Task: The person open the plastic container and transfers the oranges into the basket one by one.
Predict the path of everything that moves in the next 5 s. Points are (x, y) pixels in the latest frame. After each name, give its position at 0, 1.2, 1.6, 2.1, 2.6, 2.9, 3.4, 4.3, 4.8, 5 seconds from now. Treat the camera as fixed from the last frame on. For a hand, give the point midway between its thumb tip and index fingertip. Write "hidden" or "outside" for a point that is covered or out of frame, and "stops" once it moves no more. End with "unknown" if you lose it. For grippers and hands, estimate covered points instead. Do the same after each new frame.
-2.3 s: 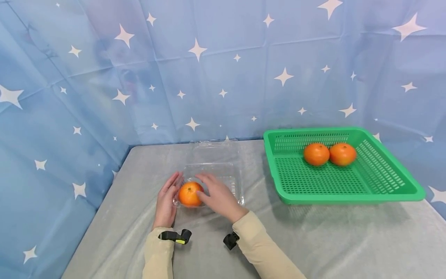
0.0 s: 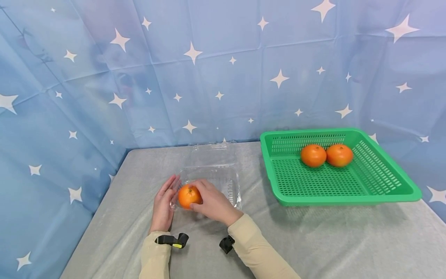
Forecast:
orange: (190, 197) (192, 196) (194, 195) (194, 197) (194, 197) (196, 194) (196, 194) (195, 193) (197, 187) (198, 185)
right hand: (194, 197) (196, 197) (197, 195) (194, 195) (194, 194) (197, 193) (198, 194) (198, 191) (199, 185) (200, 183)

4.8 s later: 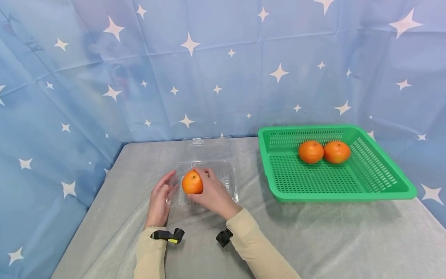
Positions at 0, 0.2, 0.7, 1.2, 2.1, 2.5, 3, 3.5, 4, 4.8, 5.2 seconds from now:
orange: (194, 183) (195, 181) (197, 176) (206, 168) (210, 164) (213, 162) (218, 160) (222, 157) stops
right hand: (196, 181) (196, 180) (200, 174) (208, 166) (212, 163) (215, 160) (220, 158) (224, 155) stops

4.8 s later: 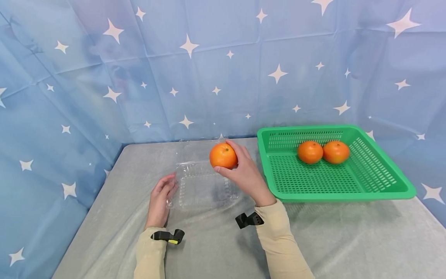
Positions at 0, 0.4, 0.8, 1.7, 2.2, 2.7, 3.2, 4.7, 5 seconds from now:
orange: (224, 157) (224, 157) (226, 155) (240, 152) (240, 152) (235, 155) (229, 157) (236, 156) (236, 157)
right hand: (225, 154) (225, 154) (227, 152) (243, 150) (242, 149) (238, 152) (232, 155) (238, 157) (238, 157)

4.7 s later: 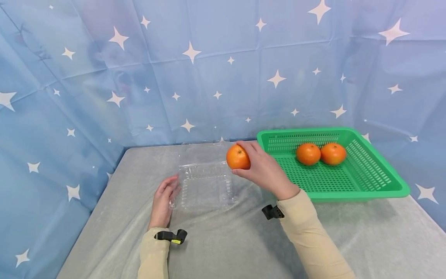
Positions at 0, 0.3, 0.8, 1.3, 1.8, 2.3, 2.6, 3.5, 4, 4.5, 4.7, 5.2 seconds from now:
orange: (238, 157) (238, 158) (241, 156) (246, 154) (250, 150) (255, 146) (258, 144) (270, 137) (275, 133) (276, 133) (277, 135) (276, 140)
right hand: (240, 158) (240, 158) (243, 157) (247, 155) (252, 152) (257, 147) (260, 145) (272, 136) (277, 132) (278, 133) (279, 135) (278, 138)

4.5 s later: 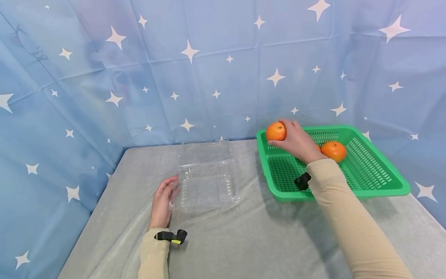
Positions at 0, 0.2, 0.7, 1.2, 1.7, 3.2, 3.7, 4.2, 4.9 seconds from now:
orange: (276, 133) (277, 134) (276, 139) (276, 144) (276, 147) (276, 156) (276, 157) (277, 157) hidden
right hand: (278, 132) (279, 134) (278, 137) (281, 142) (281, 145) (280, 153) stops

